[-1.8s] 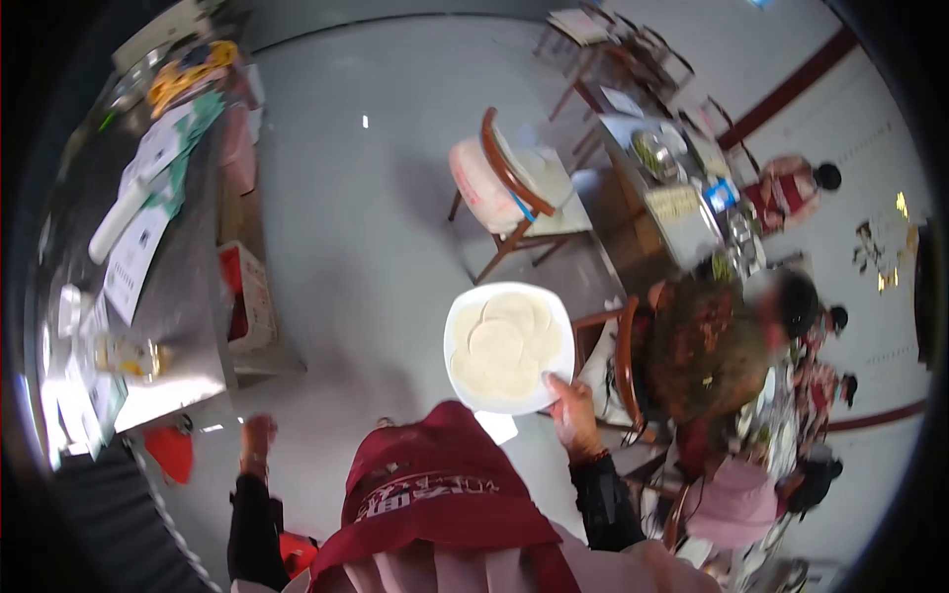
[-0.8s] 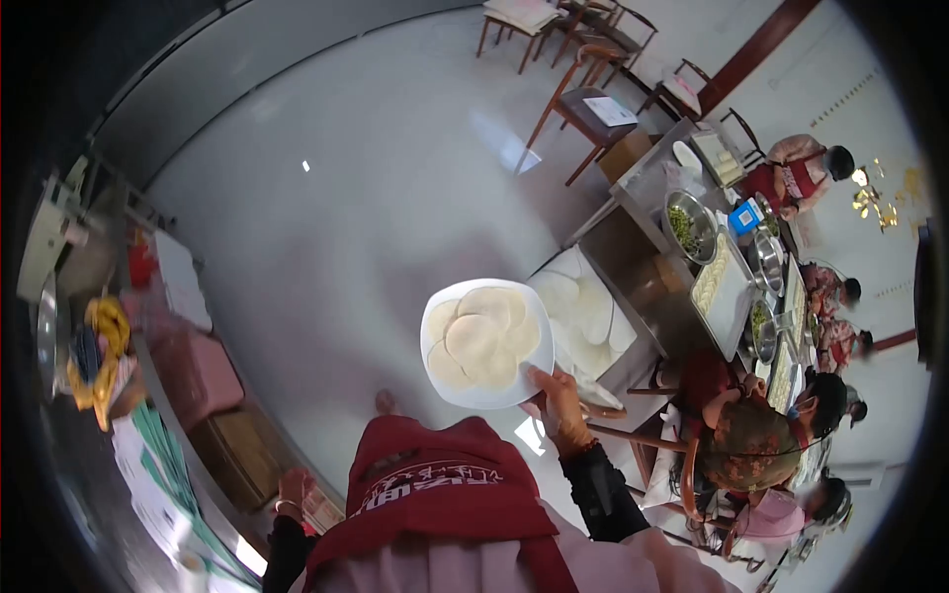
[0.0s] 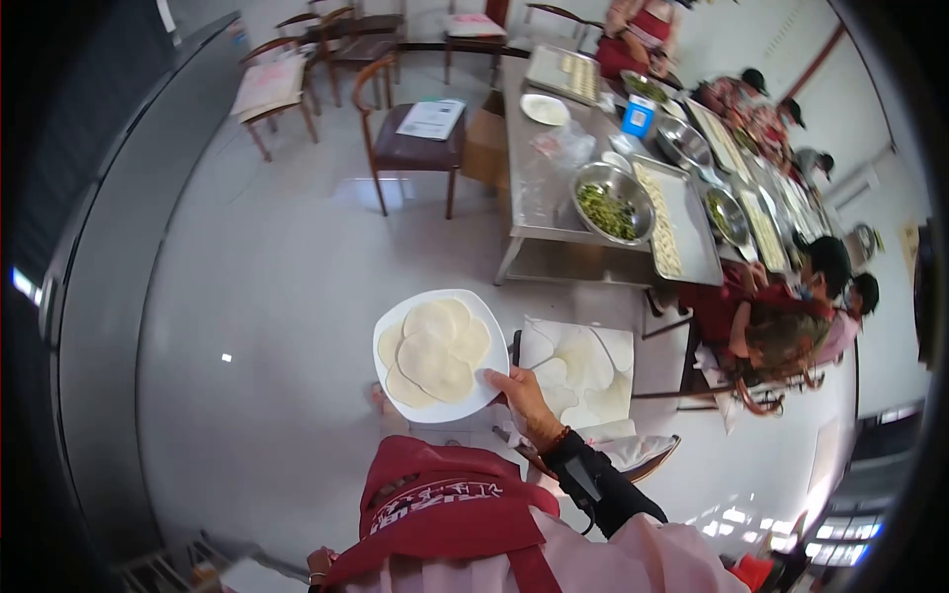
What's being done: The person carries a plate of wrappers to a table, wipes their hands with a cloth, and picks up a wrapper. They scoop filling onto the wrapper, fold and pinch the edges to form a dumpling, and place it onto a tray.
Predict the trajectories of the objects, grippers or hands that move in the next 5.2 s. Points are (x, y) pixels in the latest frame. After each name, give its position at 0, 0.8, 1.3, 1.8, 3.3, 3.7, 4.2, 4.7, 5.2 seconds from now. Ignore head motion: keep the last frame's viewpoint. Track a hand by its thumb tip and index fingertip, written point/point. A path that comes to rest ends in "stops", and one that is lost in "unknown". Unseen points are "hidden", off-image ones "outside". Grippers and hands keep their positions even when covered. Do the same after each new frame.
white plate of dumpling wrappers: (440, 354) (505, 206) (520, 175) (543, 184) stops
white wiping cloth: (626, 145) (626, 145) (626, 145) (626, 145) (626, 124) (677, 181) (638, 226) (592, 173) (630, 209)
left hand: (335, 547)/(337, 554) (472, 228)/(478, 222) (500, 188)/(500, 186) (521, 197)/(521, 201) (514, 210)/(509, 202) (517, 208)/(507, 193) (632, 228)/(627, 223) (577, 196)/(566, 185) (578, 194)/(568, 181)
right hand: (489, 372)/(479, 371) (535, 229)/(526, 234) (606, 222)/(595, 227) (639, 224)/(627, 230) (629, 127)/(628, 125) (682, 177)/(677, 170) (643, 227)/(636, 219) (605, 178)/(600, 176) (634, 203)/(629, 203)

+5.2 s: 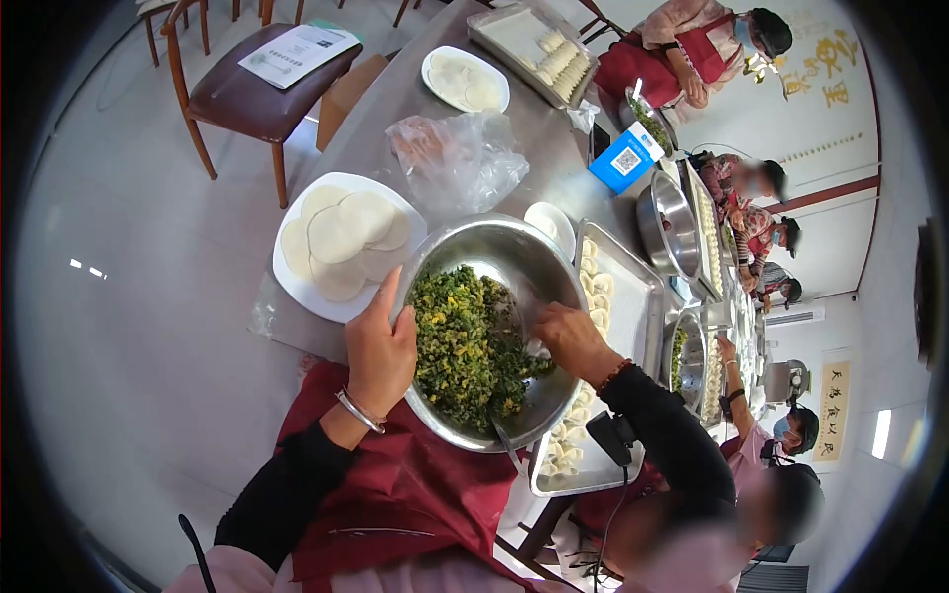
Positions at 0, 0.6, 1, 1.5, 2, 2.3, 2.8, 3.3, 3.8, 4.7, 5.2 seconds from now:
white wiping cloth: (537, 345) (543, 381) (486, 267) (528, 287) (423, 321) (464, 277) (476, 258) (429, 306) (531, 309) (558, 323) (560, 303)
right hand: (550, 337)/(540, 334) (556, 371)/(549, 368) (510, 263)/(496, 255) (551, 294)/(544, 286) (430, 308)/(429, 305) (497, 273)/(492, 265) (501, 253)/(502, 243) (455, 303)/(448, 297) (553, 310)/(551, 306) (564, 347)/(569, 341) (567, 343)/(570, 336)

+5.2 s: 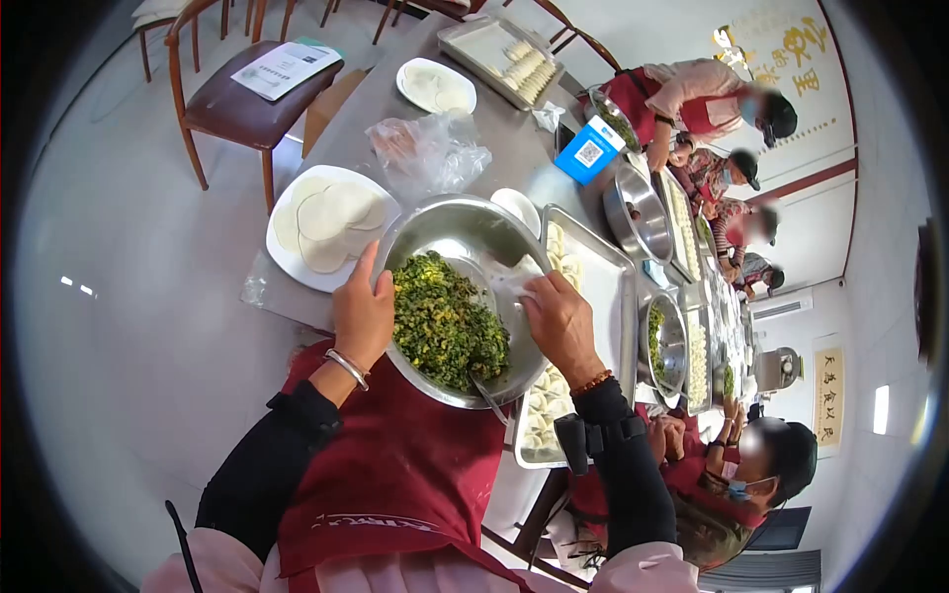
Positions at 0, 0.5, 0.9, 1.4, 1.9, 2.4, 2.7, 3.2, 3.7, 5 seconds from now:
white wiping cloth: (525, 273) (525, 252) (519, 233) (530, 168) (506, 176) stops
left hand: (386, 274)/(374, 239) (386, 275)/(375, 240) (385, 277)/(373, 243) (387, 273)/(376, 236) (388, 275)/(376, 245) (377, 270)/(369, 237) (381, 306)/(362, 275) (384, 325)/(362, 282) (329, 332)/(332, 309) (318, 395)/(310, 385)
right hand: (530, 300)/(531, 293) (548, 261)/(533, 257) (539, 242)/(531, 235) (541, 171)/(544, 161) (575, 204)/(583, 191) (813, 334)/(812, 337) (741, 365)/(742, 348) (571, 449)/(567, 430) (558, 484)/(554, 475) (482, 485)/(481, 480)

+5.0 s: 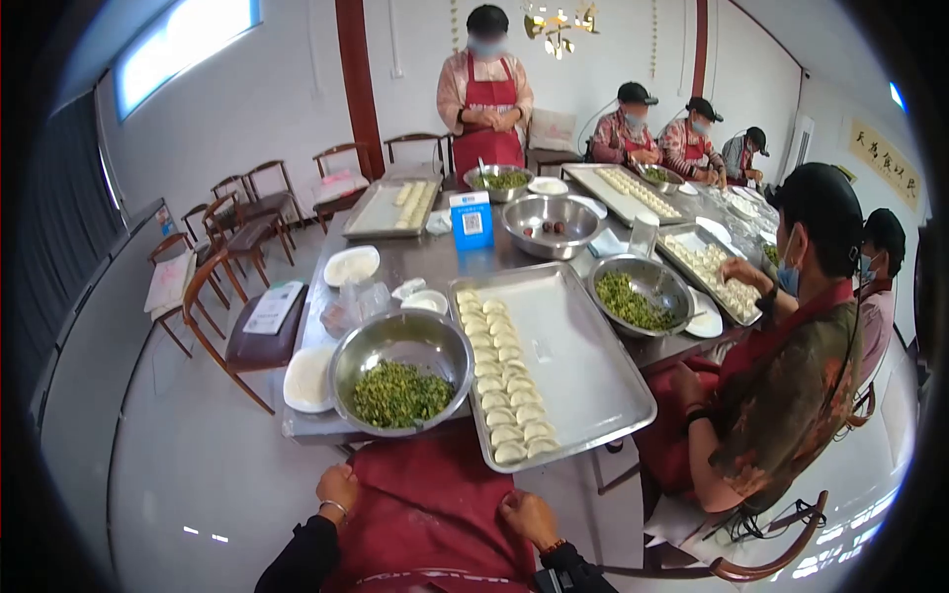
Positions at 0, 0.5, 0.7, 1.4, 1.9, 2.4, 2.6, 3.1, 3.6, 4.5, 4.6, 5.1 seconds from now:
flat metal filling spatula: (420, 425) (420, 425) (420, 425) (410, 412) (418, 414) (425, 416) (427, 416) (427, 414) (429, 414) (439, 374) stops
round dumpling wrapper: hidden hidden hidden hidden hidden (318, 384) (318, 384) (318, 384) (318, 384) (314, 388) (315, 388) (301, 377)
left hand: (353, 484)/(346, 479) (348, 411)/(353, 415) (350, 405)/(354, 408) (341, 400)/(346, 398) (292, 389)/(294, 381) (284, 383)/(285, 376) (301, 385)/(301, 377) (335, 415)/(333, 415) (318, 421)/(319, 415) (299, 377)/(294, 379) (301, 378)/(296, 380) (280, 366)/(282, 371)
right hand: (501, 510)/(505, 507) (497, 500)/(498, 498) (472, 475)/(476, 466) (403, 402)/(399, 396) (409, 412)/(407, 405) (414, 415)/(409, 411) (415, 414)/(411, 412) (414, 411)/(410, 411) (413, 410)/(411, 412) (421, 361)/(422, 369) (424, 357)/(423, 365) (432, 353)/(426, 359)

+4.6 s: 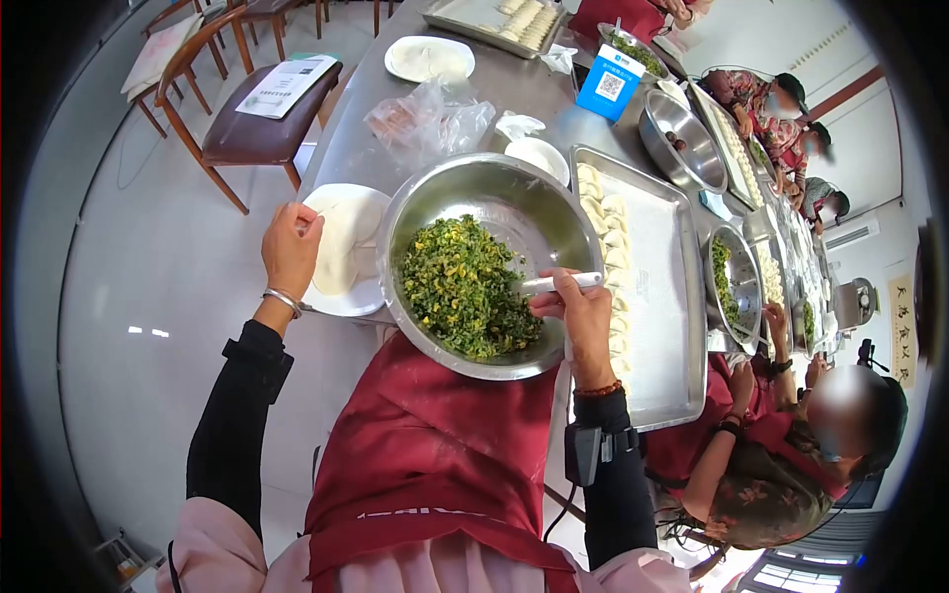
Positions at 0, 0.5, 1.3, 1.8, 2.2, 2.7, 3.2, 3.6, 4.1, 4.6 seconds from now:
flat metal filling spatula: (560, 282) (557, 286) (573, 301) (473, 366) (553, 281) (553, 293) (547, 318) (541, 343) (512, 358) (505, 354)
round dumpling wrapper: (337, 236) (323, 221) (447, 308) (450, 308) (441, 309) (434, 316) (444, 325) (445, 346) (436, 359) (441, 369)
left hand: (320, 219)/(310, 220) (292, 203)/(293, 209) (430, 295)/(453, 286) (427, 302)/(456, 292) (409, 293)/(439, 282) (402, 302)/(434, 287) (409, 314)/(443, 298) (410, 330)/(453, 319) (400, 341)/(449, 334) (409, 352)/(455, 344)
right hand: (559, 270)/(544, 274) (582, 278)/(562, 275) (605, 298)/(577, 293) (470, 393)/(463, 372) (573, 274)/(557, 272) (581, 289)/(563, 284) (519, 390)/(513, 364) (590, 347)/(561, 339) (559, 347)/(533, 347) (546, 347)/(524, 342)

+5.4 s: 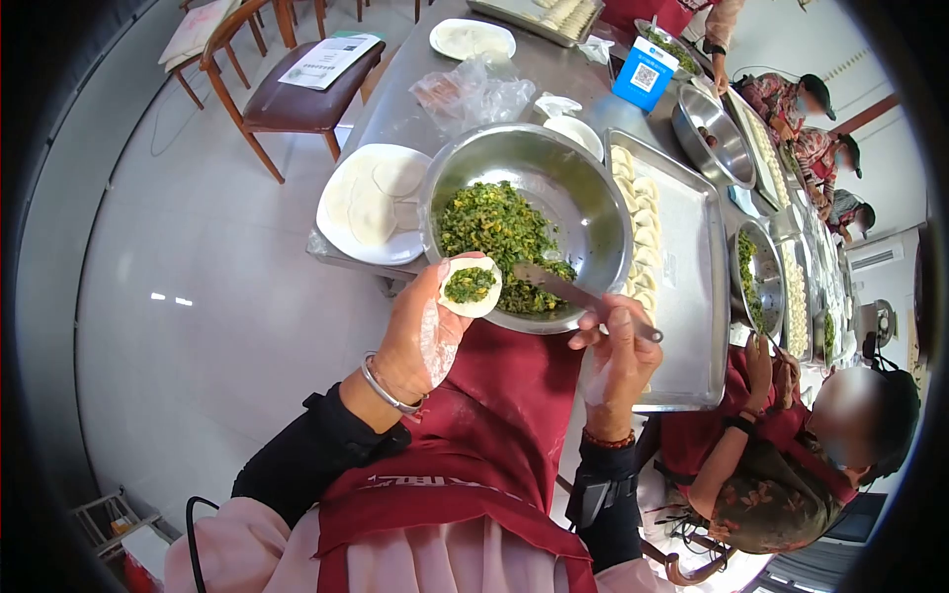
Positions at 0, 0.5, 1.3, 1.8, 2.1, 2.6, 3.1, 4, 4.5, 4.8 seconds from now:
flat metal filling spatula: (587, 301) (564, 303) (531, 306) (539, 314) (544, 320) (556, 332) stops
round dumpling wrapper: (470, 286) (473, 296) (482, 314) (493, 346) (492, 360) (506, 360) (514, 363) (523, 384) (519, 392) (524, 393)
left hand: (440, 262)/(479, 257) (447, 273)/(484, 267) (457, 283)/(499, 283) (476, 318)/(518, 314) (491, 348)/(520, 331) (517, 377)/(527, 338) (525, 376)/(532, 337) (535, 403)/(545, 358) (532, 410)/(545, 362) (528, 412)/(546, 360)
right hand: (622, 310)/(605, 298) (552, 362)/(554, 343) (528, 313)/(529, 300) (513, 370)/(514, 354) (507, 358)/(514, 347) (539, 369)/(563, 336) (529, 380)/(540, 351) (539, 388)/(559, 375) (537, 395)/(553, 377) (530, 397)/(550, 384)

